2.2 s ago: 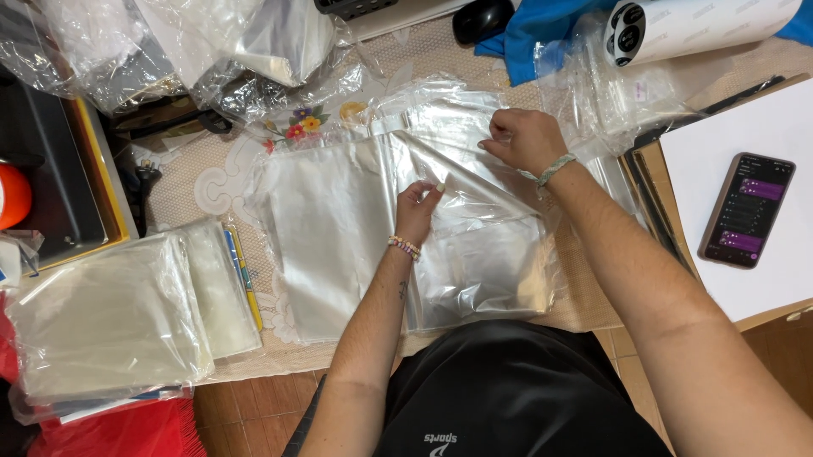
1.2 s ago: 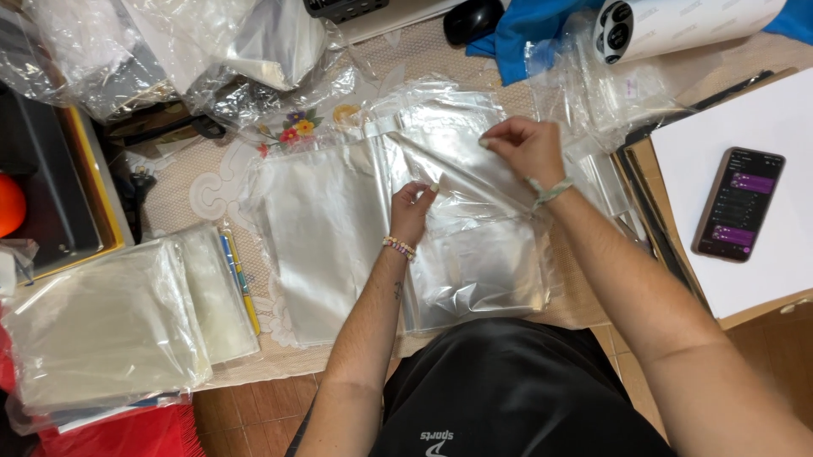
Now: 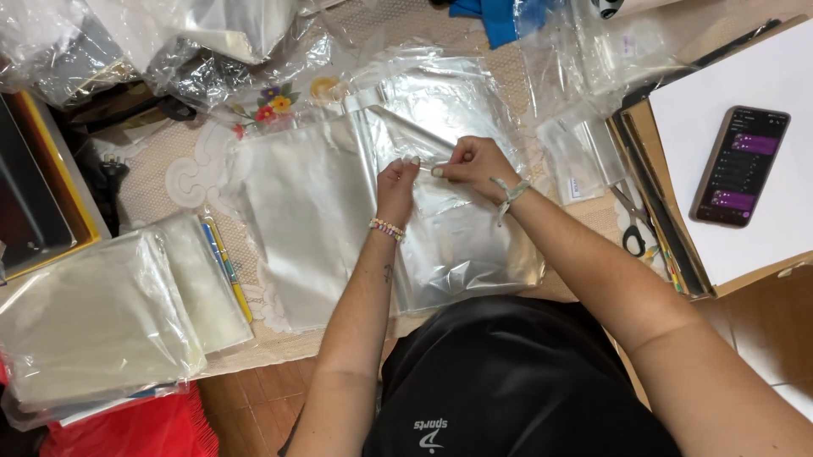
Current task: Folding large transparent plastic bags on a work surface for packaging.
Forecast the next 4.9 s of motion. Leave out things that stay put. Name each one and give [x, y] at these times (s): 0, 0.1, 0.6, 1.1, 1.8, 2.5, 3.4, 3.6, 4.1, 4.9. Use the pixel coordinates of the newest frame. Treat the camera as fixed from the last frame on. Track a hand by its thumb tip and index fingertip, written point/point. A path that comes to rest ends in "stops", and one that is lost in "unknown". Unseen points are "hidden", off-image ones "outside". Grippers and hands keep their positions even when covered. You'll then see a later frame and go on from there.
left hand: [416, 160]/[412, 172] [415, 161]/[412, 172] [415, 159]/[408, 175] [420, 162]/[408, 179] [421, 159]/[402, 178] [421, 162]/[409, 174] [398, 159]/[408, 177] [393, 159]/[406, 176] [417, 163]/[408, 176] [418, 162]/[413, 174]
right hand: [433, 172]/[450, 164] [445, 150]/[454, 142] [427, 204]/[415, 200] [468, 129]/[471, 79] [491, 88]/[483, 91] [458, 146]/[450, 113] [429, 193]/[434, 186] [429, 199]/[430, 194] [429, 198]/[427, 197] [490, 92]/[485, 86]

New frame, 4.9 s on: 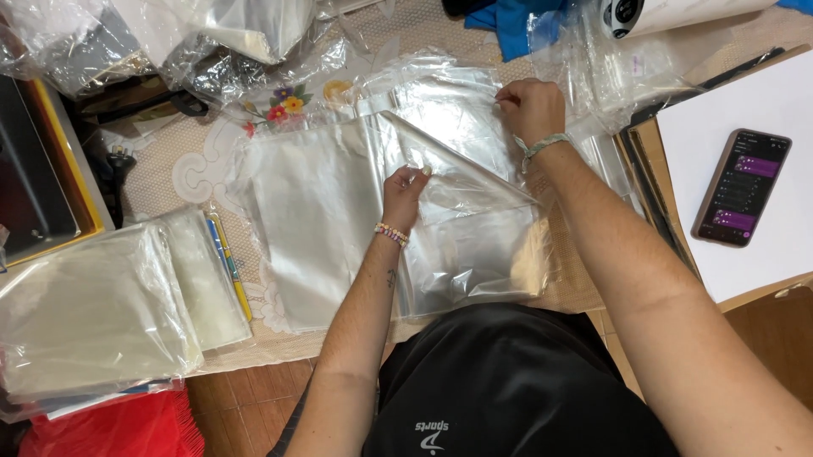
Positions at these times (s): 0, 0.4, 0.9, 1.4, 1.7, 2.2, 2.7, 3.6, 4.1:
single clear plastic bag: hidden hidden hidden hidden hidden hidden hidden [475, 156] [510, 86]
left hand: [428, 169]/[423, 180] [428, 169]/[421, 181] [427, 169]/[421, 177] [428, 170]/[423, 178] [431, 169]/[424, 178] [430, 170]/[424, 179] [429, 170]/[423, 180] [424, 169]/[406, 180] [419, 174]/[402, 184]
right hand: [502, 104]/[498, 97] [511, 97]/[506, 97] [479, 143]/[486, 135] [453, 204]/[454, 207] [492, 145]/[493, 138] [505, 122]/[506, 113] [496, 136]/[496, 136] [493, 118]/[486, 125] outside

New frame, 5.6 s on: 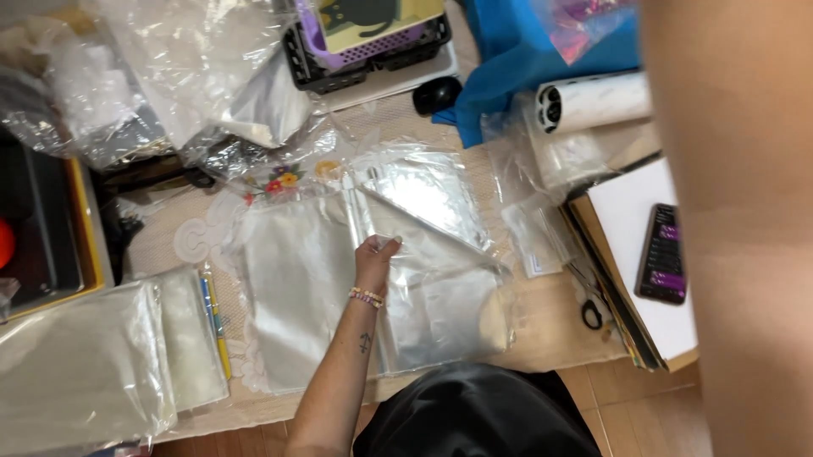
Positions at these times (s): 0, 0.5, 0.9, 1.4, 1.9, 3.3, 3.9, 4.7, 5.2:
single clear plastic bag: [587, 28] [516, 37] [466, 43] [408, 50] stops
left hand: [404, 239]/[390, 243] [400, 244]/[392, 245] [401, 243]/[394, 244] [403, 244]/[396, 244] [400, 245]/[393, 246] [386, 239]/[388, 247] [394, 240]/[385, 254] stops

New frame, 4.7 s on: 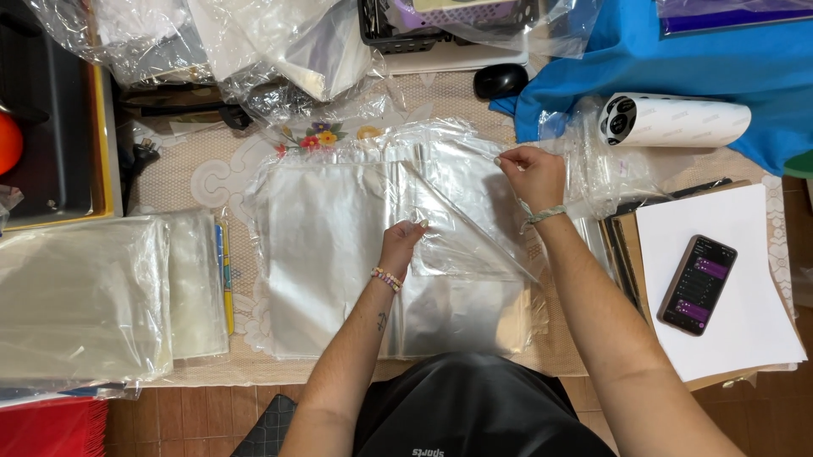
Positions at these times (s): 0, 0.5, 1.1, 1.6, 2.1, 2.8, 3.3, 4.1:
right hand: [501, 160]/[501, 155] [487, 181]/[493, 164] [427, 248]/[439, 229] [464, 214]/[468, 194] [435, 240]/[427, 232] [500, 172]/[501, 168] [496, 180]/[499, 180] [466, 214]/[464, 208]

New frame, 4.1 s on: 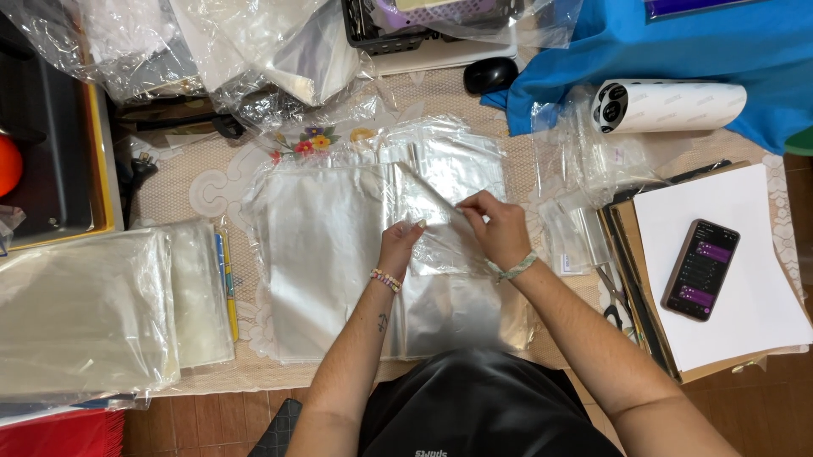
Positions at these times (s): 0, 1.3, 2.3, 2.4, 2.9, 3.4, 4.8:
stack of large clear plastic bags: [460, 254] [461, 253] [457, 255] [456, 255] [456, 256] [455, 253] [452, 239]
left hand: [423, 224]/[414, 235] [424, 224]/[413, 234] [424, 226]/[411, 237] [425, 225]/[412, 237] [432, 225]/[421, 230] [422, 220]/[414, 226] [423, 196]/[413, 196]
right hand: [461, 210]/[458, 204] [477, 179]/[479, 162] [462, 229]/[457, 222] [447, 244]/[445, 238] [435, 236]/[436, 230] [456, 194]/[446, 208] [481, 195]/[497, 157]

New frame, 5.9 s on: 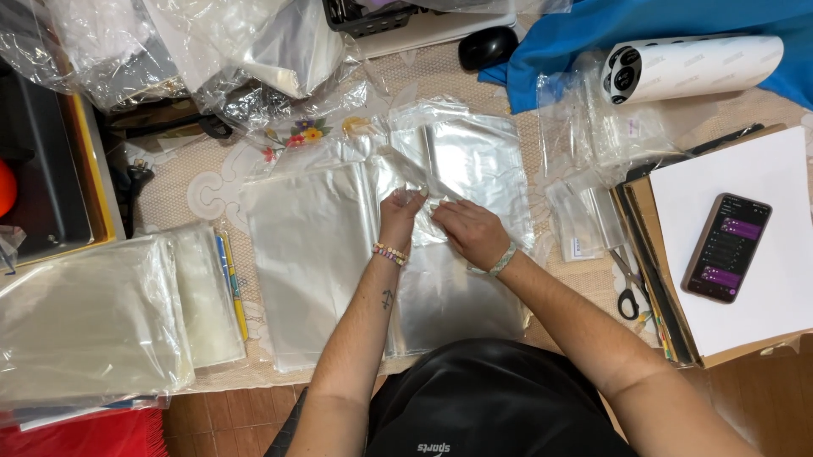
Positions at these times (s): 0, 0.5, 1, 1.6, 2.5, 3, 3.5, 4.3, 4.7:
right hand: [441, 222]/[435, 217] [436, 246]/[422, 235] [449, 219]/[434, 194] [462, 201]/[462, 184] [477, 182]/[484, 150] [440, 228]/[435, 223] [476, 173]/[489, 137] [463, 167]/[479, 144] [495, 136]/[508, 104]

